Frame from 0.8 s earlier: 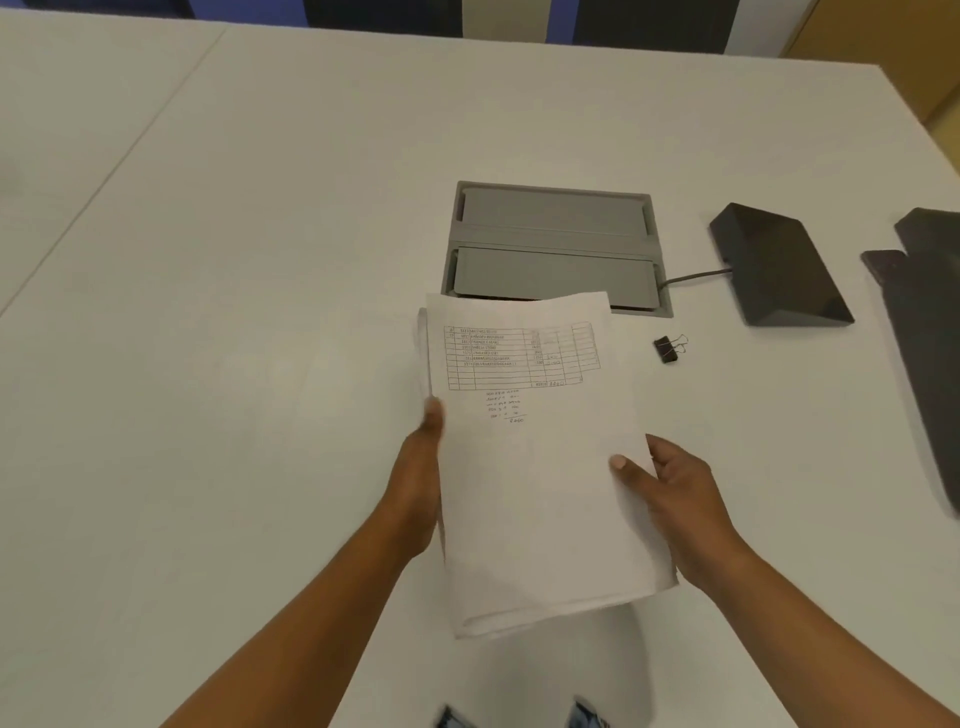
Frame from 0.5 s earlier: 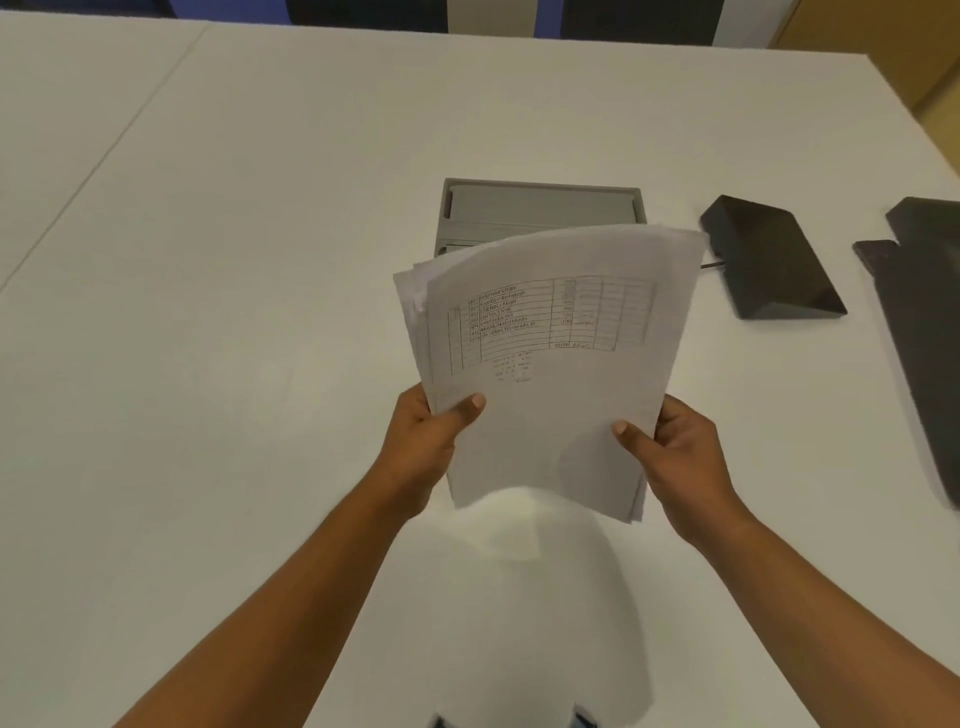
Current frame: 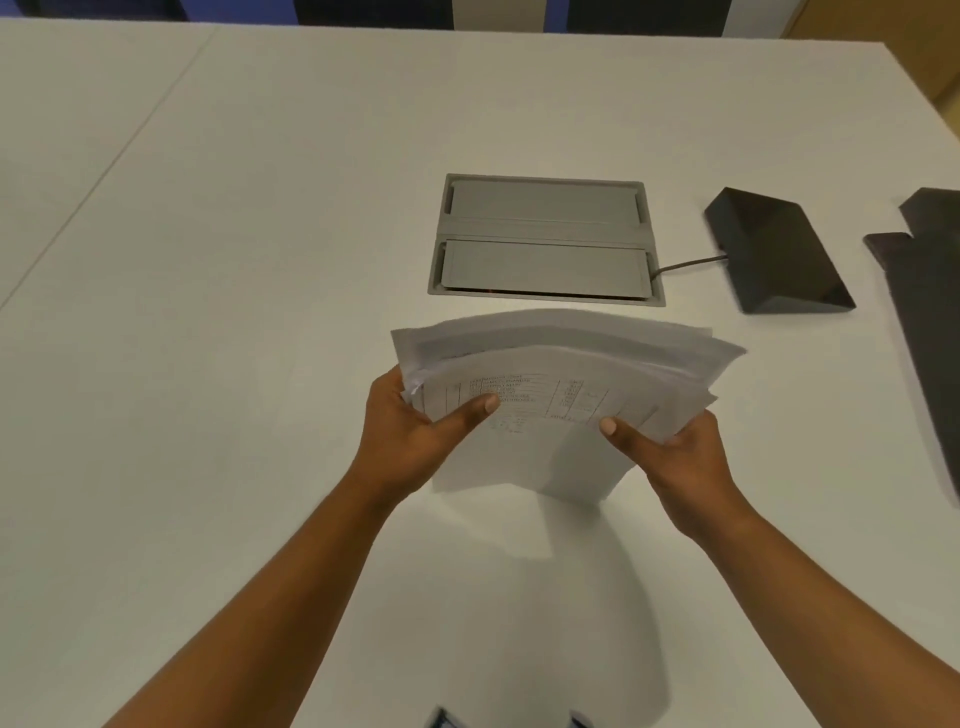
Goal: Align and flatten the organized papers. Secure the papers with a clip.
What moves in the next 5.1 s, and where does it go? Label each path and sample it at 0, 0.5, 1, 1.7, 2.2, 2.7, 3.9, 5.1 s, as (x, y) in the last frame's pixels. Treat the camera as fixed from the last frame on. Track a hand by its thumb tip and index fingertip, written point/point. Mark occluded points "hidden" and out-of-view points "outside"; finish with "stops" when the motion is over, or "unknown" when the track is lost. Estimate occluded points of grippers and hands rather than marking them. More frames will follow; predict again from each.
stack of white printed papers: (552, 408) (548, 403) (548, 402) (550, 386) (541, 407) (539, 424) (519, 423) (521, 415)
black binder clip: (657, 337) (657, 337) (657, 337) (657, 337) (657, 337) (657, 337) (602, 336) (514, 313)
left hand: (493, 397)/(479, 350) (475, 404)/(472, 370) (479, 417)/(472, 377) (500, 435)/(495, 414) (463, 369)/(471, 357) (470, 340)/(472, 329) (468, 348)/(473, 346) (478, 342)/(486, 337)
right hand: (604, 421)/(616, 375) (582, 431)/(595, 393) (576, 438)/(585, 412) (571, 450)/(579, 414) (583, 463)/(573, 452) (577, 472)/(571, 466) (613, 329)/(616, 331) (529, 313)/(526, 296)

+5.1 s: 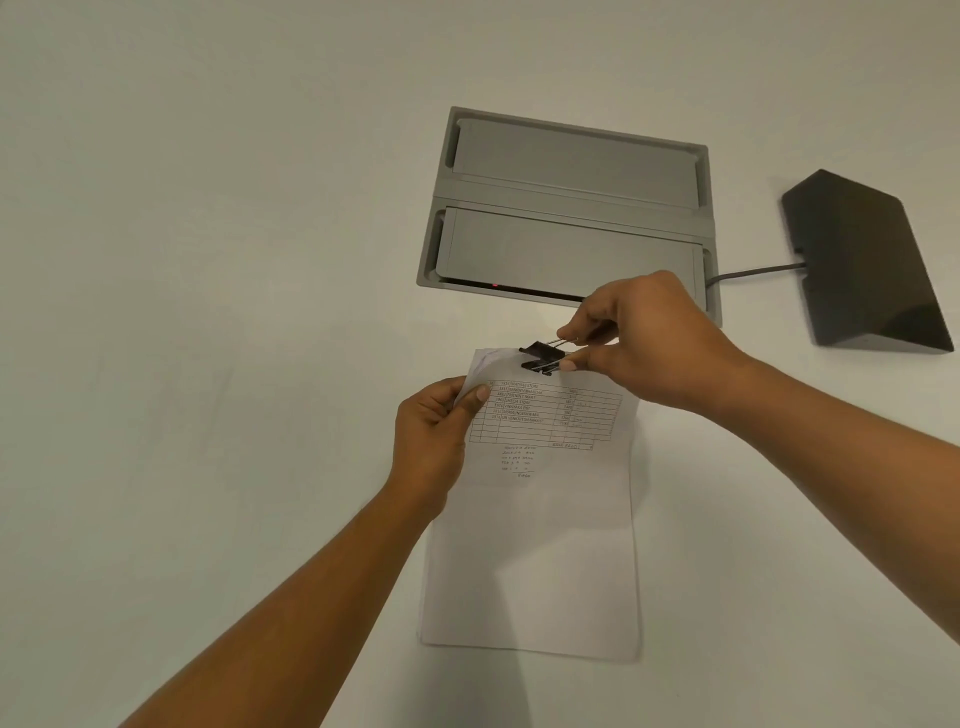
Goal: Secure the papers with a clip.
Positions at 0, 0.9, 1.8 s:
stack of white printed papers: (537, 498) (537, 494) (552, 438)
black binder clip: (542, 357) (524, 354) (524, 303)
left hand: (484, 385)/(496, 379) (486, 381)/(499, 378) (468, 442)/(458, 436)
right hand: (564, 361)/(560, 331) (625, 325)/(641, 285) (624, 429)/(626, 420)

